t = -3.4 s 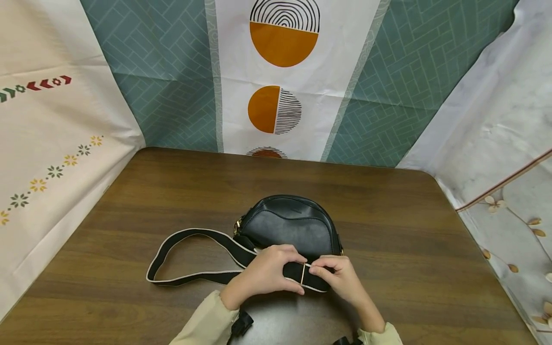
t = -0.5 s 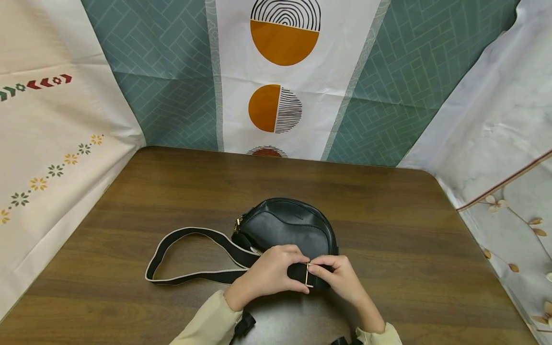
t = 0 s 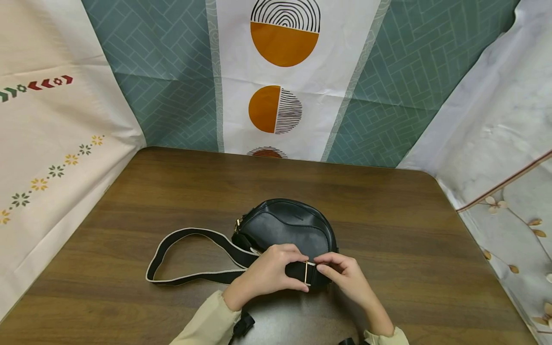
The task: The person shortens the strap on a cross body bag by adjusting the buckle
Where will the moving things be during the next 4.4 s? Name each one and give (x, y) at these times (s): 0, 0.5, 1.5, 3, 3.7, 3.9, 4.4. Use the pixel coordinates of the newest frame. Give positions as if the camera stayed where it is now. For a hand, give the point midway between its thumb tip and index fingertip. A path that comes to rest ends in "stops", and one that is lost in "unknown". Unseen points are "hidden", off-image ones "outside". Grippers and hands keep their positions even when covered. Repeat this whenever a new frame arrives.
left hand: (307, 276) (308, 280) (306, 274) (259, 271) (248, 276) (245, 274) (230, 271)
right hand: (314, 266) (311, 268) (303, 272) (307, 273) (311, 275) (312, 278) (318, 278)

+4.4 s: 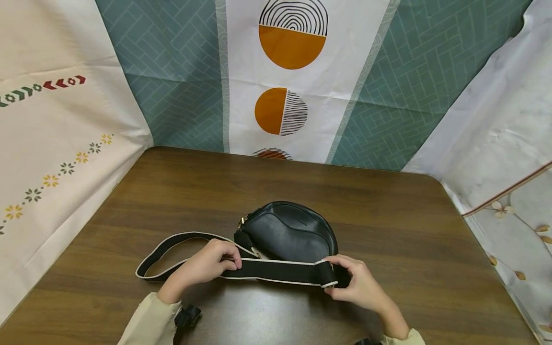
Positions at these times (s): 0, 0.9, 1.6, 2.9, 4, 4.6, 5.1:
left hand: (234, 270) (198, 269) (194, 273) (262, 256) (261, 261) (255, 261) (247, 262)
right hand: (322, 279) (335, 277) (344, 281) (347, 289) (351, 295) (361, 292) (369, 285)

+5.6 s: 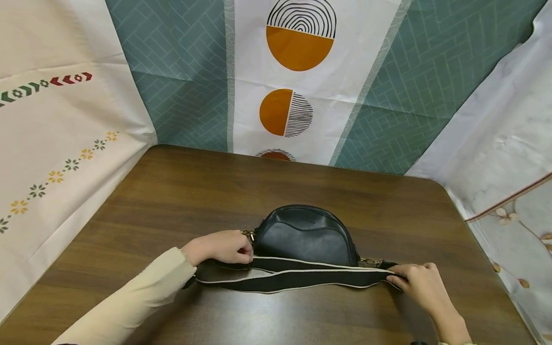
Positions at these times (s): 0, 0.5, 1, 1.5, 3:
black crossbody bag with white-edged strap: (305, 241) (304, 241) (306, 241) (308, 241) (304, 229)
left hand: (243, 263) (227, 261) (225, 262) (225, 257) (212, 251)

